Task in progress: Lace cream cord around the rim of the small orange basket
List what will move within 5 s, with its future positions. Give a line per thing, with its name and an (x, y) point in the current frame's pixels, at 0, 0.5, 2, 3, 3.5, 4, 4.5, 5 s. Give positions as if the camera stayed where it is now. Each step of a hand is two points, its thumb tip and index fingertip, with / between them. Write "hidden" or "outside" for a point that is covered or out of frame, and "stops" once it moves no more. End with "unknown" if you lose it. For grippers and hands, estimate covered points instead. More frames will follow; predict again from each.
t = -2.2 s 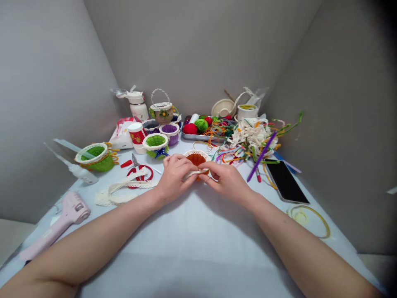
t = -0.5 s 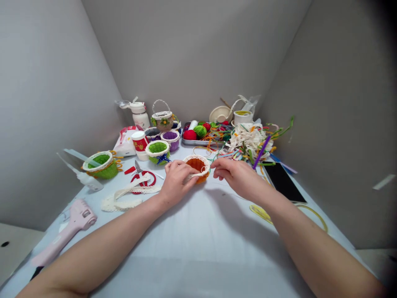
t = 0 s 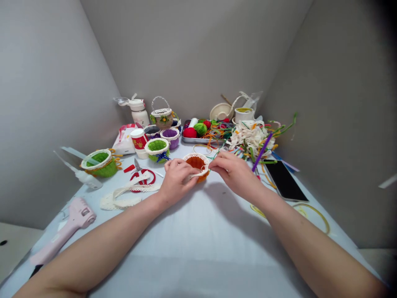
thin cream cord: (207, 169) (205, 172) hidden (195, 176) (192, 188) (196, 200) (195, 192) (195, 193)
left hand: (198, 176)/(199, 175) (199, 179)/(201, 178) (200, 184)/(202, 185) (195, 175)/(197, 175) (195, 174)/(195, 176) (192, 172)/(193, 174) (197, 176)/(196, 177) (195, 174)/(194, 176)
right hand: (213, 166)/(209, 171) (213, 168)/(207, 174) (204, 179)/(206, 183) (199, 179)/(196, 178) (177, 243)/(179, 247) (192, 216)/(191, 220) (198, 181)/(197, 183) unknown

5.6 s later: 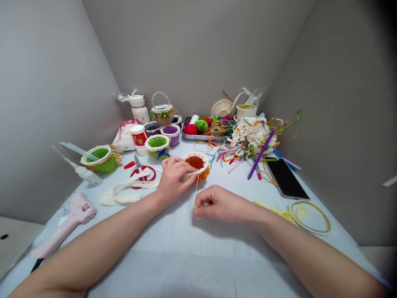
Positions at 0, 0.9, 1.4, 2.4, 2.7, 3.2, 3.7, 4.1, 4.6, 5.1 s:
thin cream cord: (197, 190) (203, 186) (202, 187) (201, 179) (201, 180) (200, 183) (205, 185) (206, 184) (209, 186) (210, 189)
left hand: (197, 173)/(196, 173) (198, 176)/(197, 174) (198, 176)/(199, 175) (195, 171)/(195, 171) (195, 171)/(195, 172) (198, 172)/(198, 173) (201, 177)/(202, 177) (203, 180)/(204, 178) stops
right hand: (197, 212)/(200, 216) (206, 174)/(204, 176) (203, 177)/(199, 177) (209, 171)/(205, 174) (208, 171)/(205, 175) (206, 175)/(203, 178) (205, 171)/(212, 168) (205, 172)/(204, 176) (212, 164)/(210, 169) (206, 171)/(206, 176)

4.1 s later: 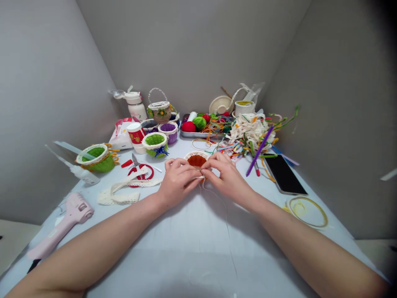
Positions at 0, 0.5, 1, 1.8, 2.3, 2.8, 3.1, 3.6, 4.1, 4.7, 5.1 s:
thin cream cord: (204, 182) (207, 183) (208, 187) (207, 187) (219, 169) (216, 164) (213, 163) (254, 159) (301, 153) (204, 176) hidden
left hand: (201, 178)/(202, 176) (201, 177)/(204, 176) (202, 178)/(204, 178) (201, 177)/(203, 176) (198, 177)/(202, 177) (196, 176)/(200, 175) (197, 175)/(200, 174) (195, 174)/(200, 174) (194, 176)/(198, 170) (188, 170)/(186, 173) (194, 175)/(190, 176)
right hand: (203, 170)/(202, 173) (209, 162)/(208, 166) (204, 169)/(203, 174) (205, 169)/(203, 172) (257, 125)/(259, 137) (227, 166)/(230, 164) (221, 161)/(223, 166) unknown

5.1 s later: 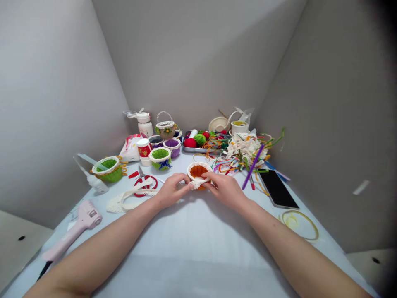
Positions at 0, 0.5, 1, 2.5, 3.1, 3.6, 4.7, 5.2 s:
left hand: (194, 186)/(191, 187) (185, 177)/(190, 176) (190, 184)/(194, 174) (198, 188)/(201, 184) (195, 187)/(195, 173) (184, 180)/(194, 179) (199, 184)/(203, 183) (200, 189)/(191, 163)
right hand: (206, 183)/(202, 179) (203, 187)/(201, 184) (205, 188)/(203, 189) (204, 188)/(202, 191) (207, 183)/(205, 183) (207, 185)/(204, 186) (205, 190)/(203, 179) (212, 176)/(212, 165)

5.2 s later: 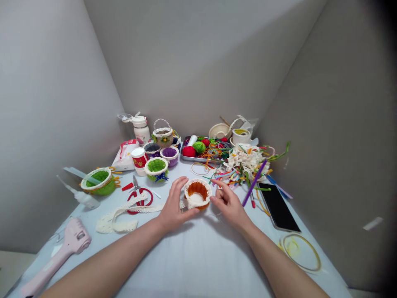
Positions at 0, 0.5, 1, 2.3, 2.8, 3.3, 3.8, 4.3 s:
small orange basket with cream rim: (197, 195) (196, 194) (187, 194) (195, 201) stops
thin cream cord: hidden hidden (190, 195) (222, 187) (219, 190) (216, 193) (212, 195) (212, 196)
cream lace strip: (123, 214) (123, 214) (123, 214) (123, 214) (137, 211) (171, 230) (184, 205) (197, 206)
left hand: (198, 211)/(189, 180) (199, 206)/(184, 174) (175, 185)/(188, 184) (183, 227)/(181, 182) (124, 213)/(124, 208) (173, 228)/(171, 216) (172, 193)/(175, 197) (195, 198)/(199, 203)
right hand: (211, 196)/(211, 182) (204, 205)/(206, 183) (209, 197)/(205, 190) (223, 187)/(223, 182) (219, 191)/(217, 188) (217, 194)/(214, 191) (214, 197)/(210, 195) (214, 198)/(210, 196)

